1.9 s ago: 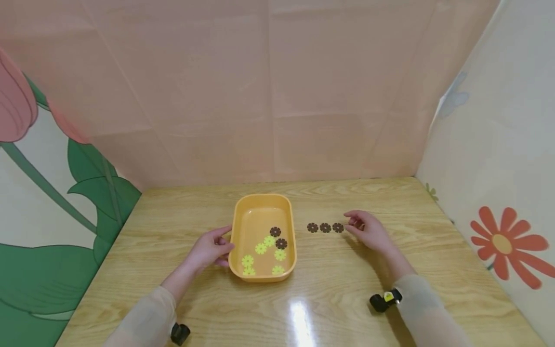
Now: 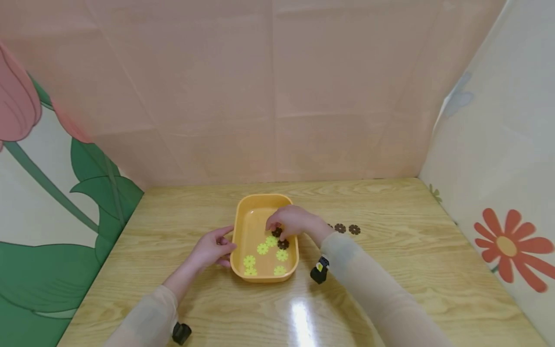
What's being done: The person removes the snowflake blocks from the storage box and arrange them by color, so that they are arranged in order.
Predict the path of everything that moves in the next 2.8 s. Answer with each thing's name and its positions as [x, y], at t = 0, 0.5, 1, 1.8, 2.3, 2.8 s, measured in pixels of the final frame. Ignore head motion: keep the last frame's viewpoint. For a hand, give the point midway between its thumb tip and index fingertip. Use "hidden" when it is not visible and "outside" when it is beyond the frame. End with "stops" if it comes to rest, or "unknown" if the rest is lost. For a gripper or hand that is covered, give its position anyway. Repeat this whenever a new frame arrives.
brown snowflake block: [277, 232] [277, 232] [271, 235] [264, 236] stops
right hand: [284, 235] [286, 234] [278, 240] [273, 237] stops

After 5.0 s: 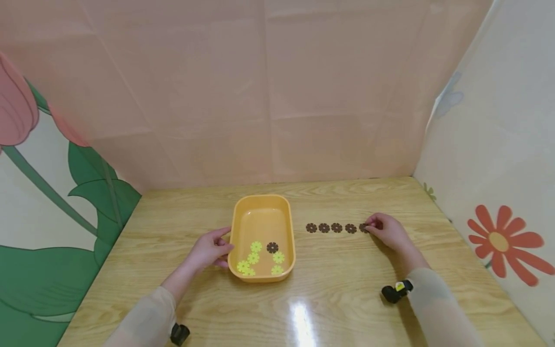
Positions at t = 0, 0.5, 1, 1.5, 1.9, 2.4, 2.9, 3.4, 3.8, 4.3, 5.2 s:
right hand: [377, 226] [378, 223] [361, 218] [308, 227] [285, 240] [280, 242] stops

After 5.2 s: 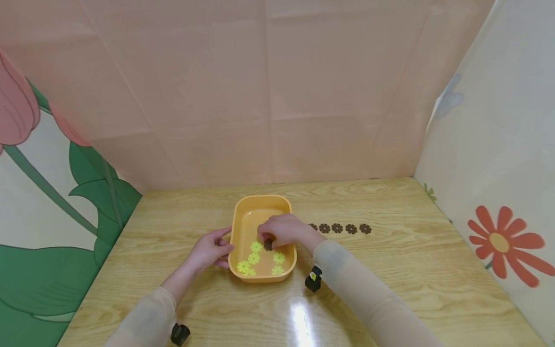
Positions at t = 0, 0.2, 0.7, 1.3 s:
brown snowflake block: [268, 245] [268, 246] [262, 237] [287, 232]
right hand: [279, 245] [278, 246] [271, 235] [298, 229]

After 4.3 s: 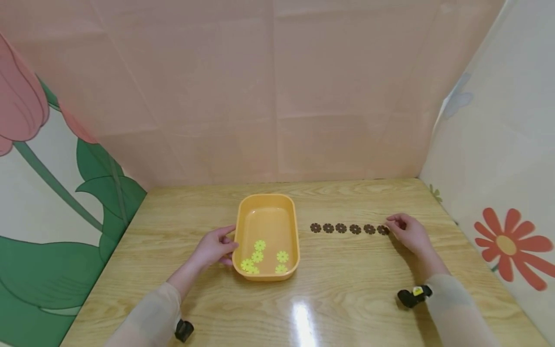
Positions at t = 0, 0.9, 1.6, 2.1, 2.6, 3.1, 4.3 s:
right hand: [398, 221] [331, 223] [278, 233] [266, 242] [269, 246] stops

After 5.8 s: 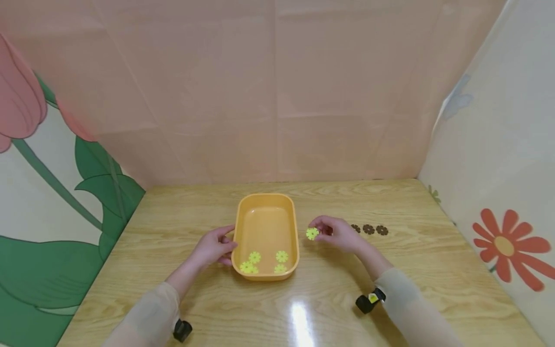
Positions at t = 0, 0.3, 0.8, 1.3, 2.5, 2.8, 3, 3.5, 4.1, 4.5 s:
yellow snowflake block: [312, 233] [318, 248] stops
right hand: [321, 234] [327, 248] [328, 251] [326, 242] [264, 253] [261, 255] [261, 256] [263, 260] stops

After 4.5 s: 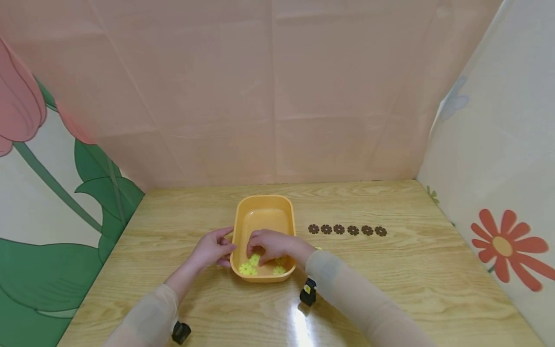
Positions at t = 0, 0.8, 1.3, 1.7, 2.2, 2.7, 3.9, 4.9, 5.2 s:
yellow snowflake block: [254, 259] [252, 259] [264, 242] [311, 240] [331, 251] [332, 252] hidden [333, 252] [333, 252]
right hand: [264, 262] [262, 261] [275, 244] [320, 242] [341, 252] [342, 252] [275, 250] [257, 268] [257, 269]

